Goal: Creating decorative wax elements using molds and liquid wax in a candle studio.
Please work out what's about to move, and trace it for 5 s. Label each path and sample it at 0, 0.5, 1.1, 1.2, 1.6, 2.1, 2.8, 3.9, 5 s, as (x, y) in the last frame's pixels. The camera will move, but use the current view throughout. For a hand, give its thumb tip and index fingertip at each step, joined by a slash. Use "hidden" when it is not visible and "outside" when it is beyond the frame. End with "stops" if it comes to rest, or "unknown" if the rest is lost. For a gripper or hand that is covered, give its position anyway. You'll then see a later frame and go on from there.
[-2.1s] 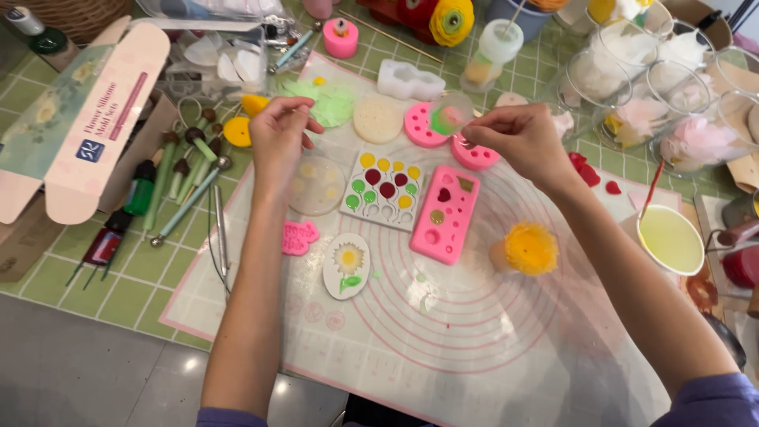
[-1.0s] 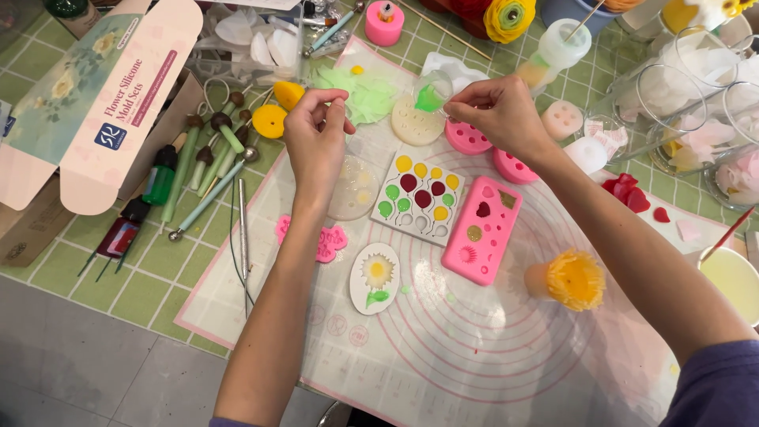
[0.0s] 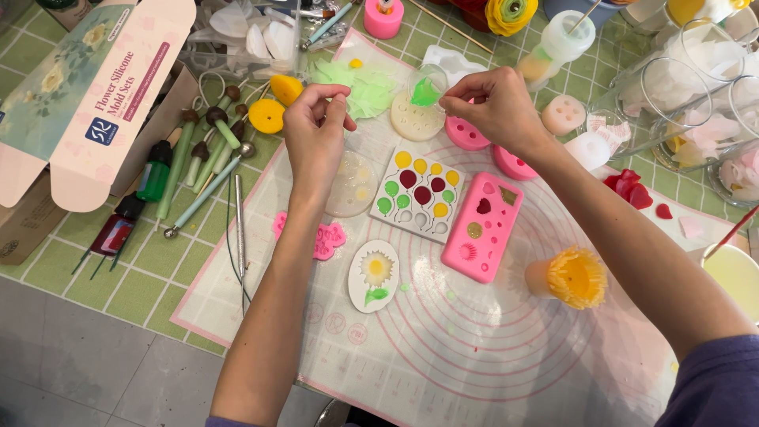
small clear plastic cup with green wax: (428, 85) (426, 86) (427, 86) (426, 85) (425, 85) (425, 86) (444, 80) (447, 75) (446, 74)
right hand: (447, 101)/(447, 99) (446, 101)/(447, 99) (445, 102)/(447, 100) (444, 101)/(447, 99) (443, 100)/(444, 99) (444, 101)/(445, 99) (462, 97)/(462, 96) (465, 91)/(467, 89) (464, 91)/(465, 89)

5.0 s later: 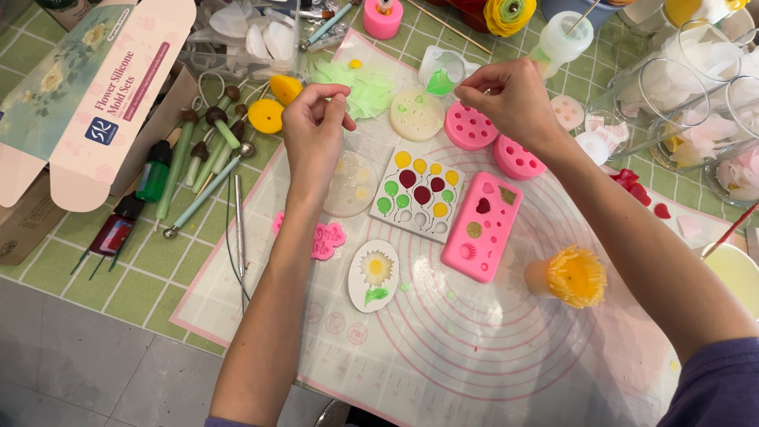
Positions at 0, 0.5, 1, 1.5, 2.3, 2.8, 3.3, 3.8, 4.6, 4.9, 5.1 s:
small clear plastic cup with green wax: (445, 74) (454, 77) (460, 87) (440, 87) (433, 87) (434, 86) (433, 86) (435, 87) (436, 89) (464, 72) (522, 48)
right hand: (463, 90)/(464, 89) (473, 94)/(472, 93) (480, 105)/(479, 103) (461, 104)/(462, 102) (455, 103)/(456, 100) (454, 102)/(455, 100) (455, 102)/(455, 99) (455, 102)/(457, 100) (457, 104)/(458, 101) (486, 90)/(481, 90) (547, 71)/(537, 72)

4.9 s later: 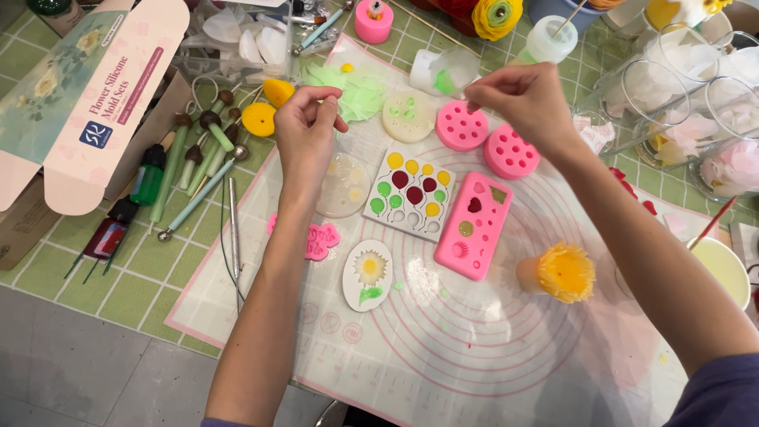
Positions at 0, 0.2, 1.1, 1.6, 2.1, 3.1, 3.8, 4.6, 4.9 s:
small clear plastic cup with green wax: (454, 72) (511, 48) (504, 86) (445, 104) (431, 105) (428, 105) (428, 104) (426, 100) (417, 99)
right hand: (476, 90)/(471, 90) (535, 70)/(526, 72) (525, 104)/(518, 106) (463, 122)/(465, 122) (450, 123)/(454, 122) (448, 121)/(451, 118) (448, 120)/(449, 117) (444, 116)/(447, 115) (436, 114)/(439, 112)

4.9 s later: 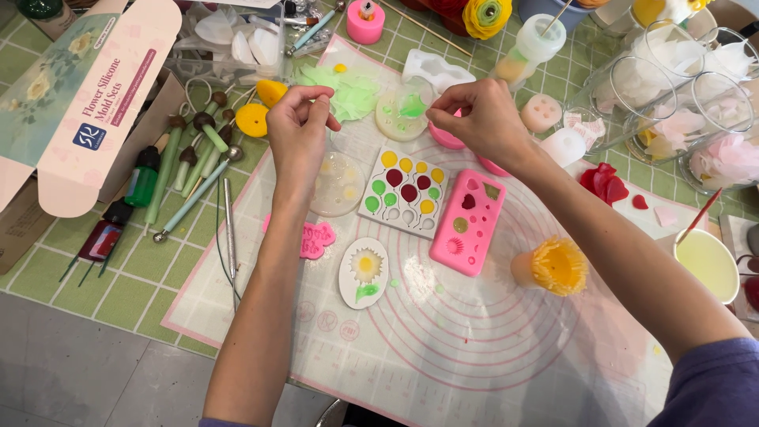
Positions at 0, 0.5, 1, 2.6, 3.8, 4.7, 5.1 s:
small clear plastic cup with green wax: (414, 98) (406, 98) (405, 98) (442, 94) stops
right hand: (433, 113)/(436, 111) (426, 112)/(428, 111) (425, 111)/(427, 110) (460, 110)/(463, 107) (454, 112)/(458, 108) stops

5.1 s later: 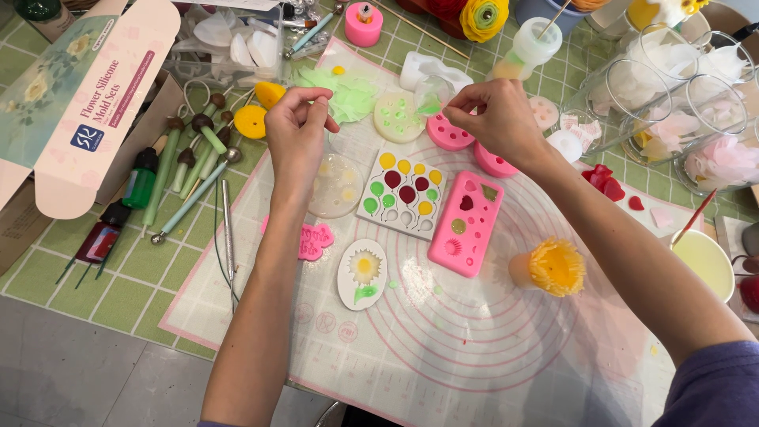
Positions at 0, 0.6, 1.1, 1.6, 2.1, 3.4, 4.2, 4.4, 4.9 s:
small clear plastic cup with green wax: (434, 96) (433, 96) (433, 95) (434, 95) (459, 84) (555, 244) (592, 228) stops
left hand: (322, 100)/(331, 95) (322, 99)/(331, 95) (322, 98)/(331, 94) (322, 99)/(332, 94) (322, 96)/(331, 92) (316, 100)/(323, 97) (305, 106)/(312, 101) stops
right hand: (449, 111)/(452, 108) (449, 111)/(453, 108) (450, 111)/(452, 109) (452, 111)/(454, 107) (477, 101)/(472, 103) (577, 281)/(568, 269) (607, 260)/(596, 255) (610, 256)/(598, 253) (612, 253)/(601, 251)

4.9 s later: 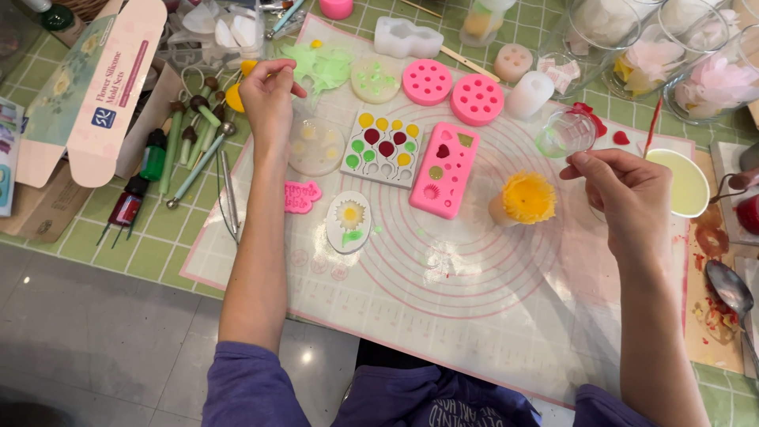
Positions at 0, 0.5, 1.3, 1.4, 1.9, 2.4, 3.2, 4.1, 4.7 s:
small clear plastic cup with green wax: (566, 135) (538, 128) (539, 127) (543, 124) (534, 114) (513, 125) (516, 124) (500, 137) (488, 140)
left hand: (287, 69)/(294, 64) (286, 67)/(294, 63) (276, 64)/(281, 60) (269, 62)/(274, 58) (264, 62)/(272, 57) (273, 64)/(280, 58) stops
right hand: (584, 159)/(575, 160) (555, 148)/(548, 149) (557, 151)/(549, 152) (560, 149)/(553, 150) (551, 138)/(545, 139) (531, 153)/(527, 152) (534, 154)/(531, 151) (521, 158)/(522, 155) (508, 159)/(514, 156)

